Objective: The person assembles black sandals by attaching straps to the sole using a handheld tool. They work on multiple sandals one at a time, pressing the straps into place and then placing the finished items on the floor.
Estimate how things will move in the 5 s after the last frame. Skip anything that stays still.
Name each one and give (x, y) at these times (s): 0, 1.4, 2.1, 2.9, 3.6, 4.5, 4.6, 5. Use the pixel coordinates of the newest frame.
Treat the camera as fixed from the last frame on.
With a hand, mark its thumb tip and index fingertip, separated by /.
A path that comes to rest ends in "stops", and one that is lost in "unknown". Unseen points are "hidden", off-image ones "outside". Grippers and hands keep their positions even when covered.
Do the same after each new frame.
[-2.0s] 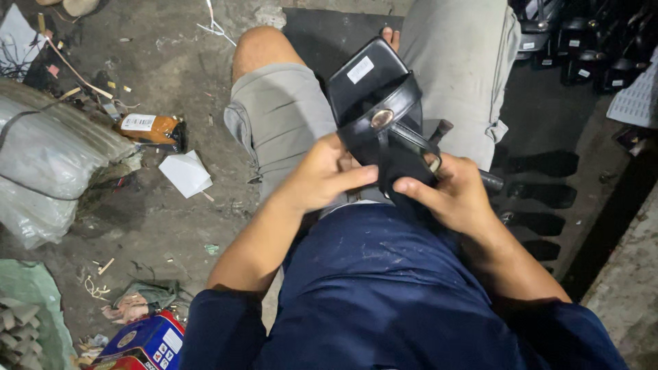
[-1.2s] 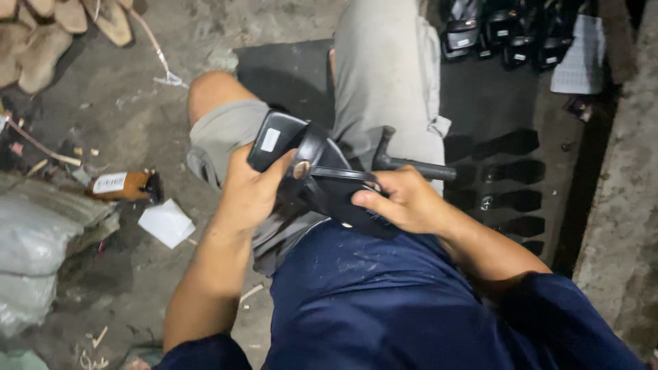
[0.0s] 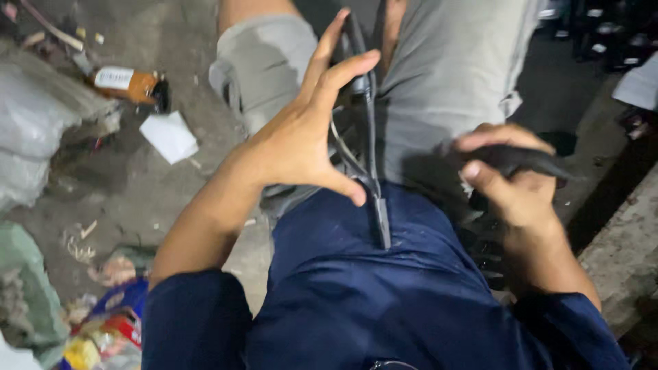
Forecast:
black sandal with gold buckle: (367, 128) (376, 127) (369, 138) (382, 101) (392, 118) (395, 121) (400, 123) (397, 130)
black-handled hammer: (506, 160) (460, 192) (456, 130) (480, 104) (487, 134) (527, 145) (524, 133) (560, 127)
left hand: (360, 204)/(372, 52) (382, 193)/(385, 107) (353, 202)/(350, 42) (381, 119)/(367, 11) (399, 149)/(396, 87) (406, 134)/(411, 112) (409, 135)/(412, 115) (421, 159)/(421, 136)
right hand: (463, 171)/(465, 152) (412, 215)/(405, 197) (413, 141)/(408, 122) (429, 114)/(427, 97) (434, 149)/(432, 135) (454, 145)/(455, 125) (457, 144)/(459, 122) (480, 161)/(470, 142)

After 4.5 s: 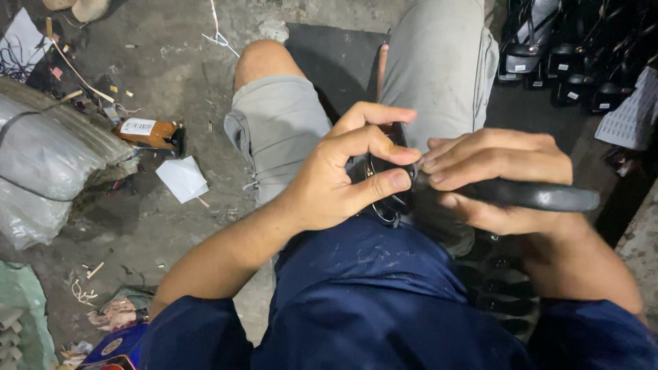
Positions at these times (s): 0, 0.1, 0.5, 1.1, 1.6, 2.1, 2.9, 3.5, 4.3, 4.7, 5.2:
black sandal with gold buckle: (393, 171) (397, 172) (394, 179) (376, 168) (379, 193) (374, 214) (397, 194) (365, 157) (366, 148) (376, 147) (384, 170)
black-handled hammer: (509, 194) (505, 184) (534, 180) (476, 189) (462, 220) (456, 228) (470, 213) (454, 228) (457, 239) (469, 236) (474, 208)
left hand: (402, 182)/(406, 163) (405, 184)/(408, 166) (416, 205)/(416, 185) (395, 209)/(413, 120) (389, 220)/(414, 172) (384, 235)/(405, 209) (421, 227)/(417, 146) (378, 231)/(356, 106) (378, 242)/(377, 162) (384, 244)/(389, 165) (378, 202)/(347, 86)
right hand: (446, 192)/(445, 175) (448, 191)/(448, 173) (468, 208)/(458, 192) (428, 203)/(426, 187) (424, 225)/(422, 214) (422, 239)/(420, 229) (426, 236)/(427, 188) (413, 240)/(414, 222) (412, 244)/(412, 231) (415, 245)/(412, 230) (429, 223)/(425, 206)

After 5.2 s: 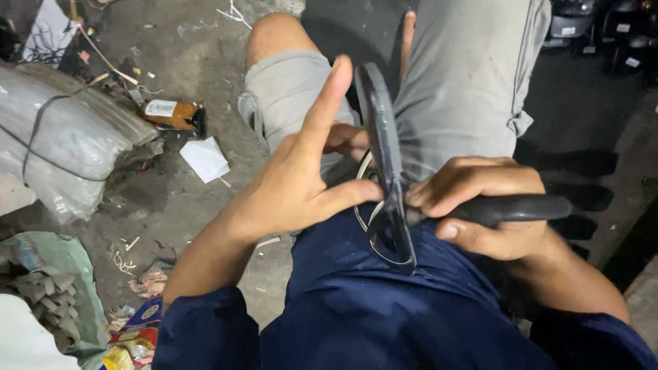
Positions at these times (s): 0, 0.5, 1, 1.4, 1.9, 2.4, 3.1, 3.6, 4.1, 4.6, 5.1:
black sandal with gold buckle: (385, 170) (436, 182) (488, 188) (499, 169) (421, 72) (322, 123) (355, 125) (331, 160) (446, 163) outside outside
black-handled hammer: (488, 210) (491, 204) (489, 208) (502, 195) hidden hidden hidden (433, 192) stops
left hand: (378, 205)/(344, 77) (389, 221)/(402, 136) (395, 215)/(407, 154) (416, 192)/(431, 97) (441, 162)/(539, 174) (357, 100)/(362, 69) (395, 146)/(398, 123) (349, 140)/(372, 107) (386, 150)/(391, 135) (422, 52)/(435, 23) (534, 15)/outside
right hand: (438, 224)/(433, 206) (435, 231)/(430, 214) (439, 226)/(435, 208) (457, 194)/(453, 163) (488, 178)/(482, 131) (442, 187)/(431, 159) (422, 153)/(417, 147) (426, 179)/(422, 171) (432, 224)/(428, 202) (518, 189)/(496, 163) (525, 71)/(515, 70)

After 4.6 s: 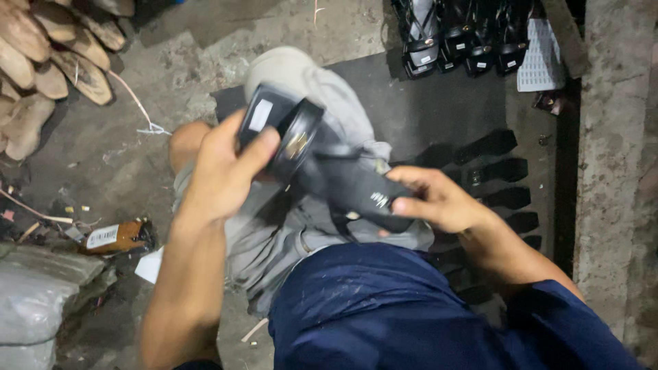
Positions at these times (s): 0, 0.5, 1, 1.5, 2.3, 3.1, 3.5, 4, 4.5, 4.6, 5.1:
black sandal with gold buckle: (324, 164) (385, 40) (388, 3) (389, 8) (411, 7) (406, 23) (446, 29) (527, 18) outside outside outside
left hand: (270, 135)/(272, 112) (343, 80)/(335, 59) (353, 56)/(347, 47) (355, 56)/(350, 49) (368, 61)/(363, 52) (374, 58)/(371, 58) (375, 66)/(370, 64) (371, 70)/(368, 67) (364, 76)/(363, 72) (363, 77)/(361, 72) (343, 54)/(337, 33)
right hand: (395, 203)/(375, 187) (384, 102)/(379, 103) (378, 150)/(380, 142) (365, 124)/(364, 100) (374, 152)/(373, 153) (364, 61)/(361, 42) (415, 79)/(422, 80) (506, 71)/(492, 79) (505, 52)/(501, 49) (501, 52)/(498, 51) (401, 8)/(401, 9)

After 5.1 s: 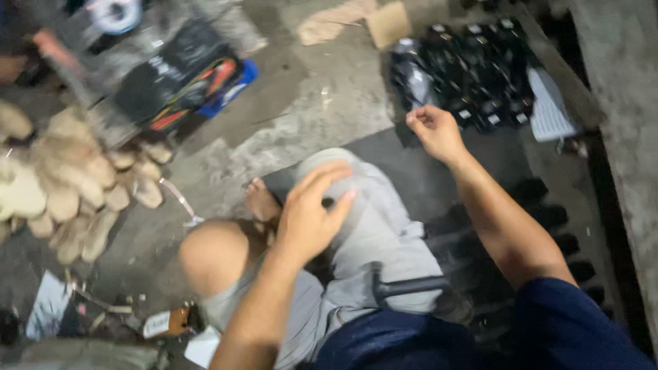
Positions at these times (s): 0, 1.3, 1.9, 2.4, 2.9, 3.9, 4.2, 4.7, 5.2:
black rubber outsole: (159, 77) (206, 110) (186, 58) (141, 70) (176, 41) (200, 75) (150, 51) (149, 53) (327, 165)
left hand: (348, 191)/(343, 173) (119, 118)/(123, 111) (125, 100)/(123, 99) (122, 90)/(35, 94) (128, 97)/(58, 110) (177, 125)/(149, 111) (139, 104)/(119, 109) (150, 100)/(127, 105) (279, 167)/(285, 172)
right hand: (408, 115)/(409, 114) (177, 130)/(134, 91) (170, 86)/(163, 40) (168, 89)/(160, 42) (168, 43)/(190, 23) (195, 92)/(160, 46) (170, 105)/(118, 54) (200, 24)/outside outside

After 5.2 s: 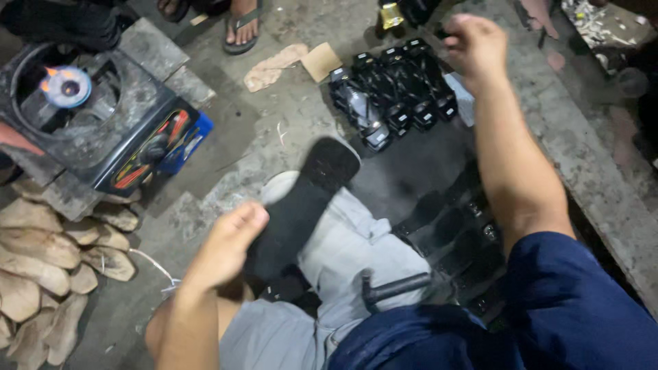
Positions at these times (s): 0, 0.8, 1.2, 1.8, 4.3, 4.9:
black rubber outsole: (300, 211) (310, 260) (316, 247) (305, 240) stops
black sandal upper with tan underside: hidden hidden hidden (420, 181) hidden (248, 351)
left hand: (260, 217)/(265, 223) (274, 285)/(250, 273) (267, 304)/(252, 295) (346, 232)/(386, 213) (90, 246)/(46, 257) (207, 330)/(177, 303)

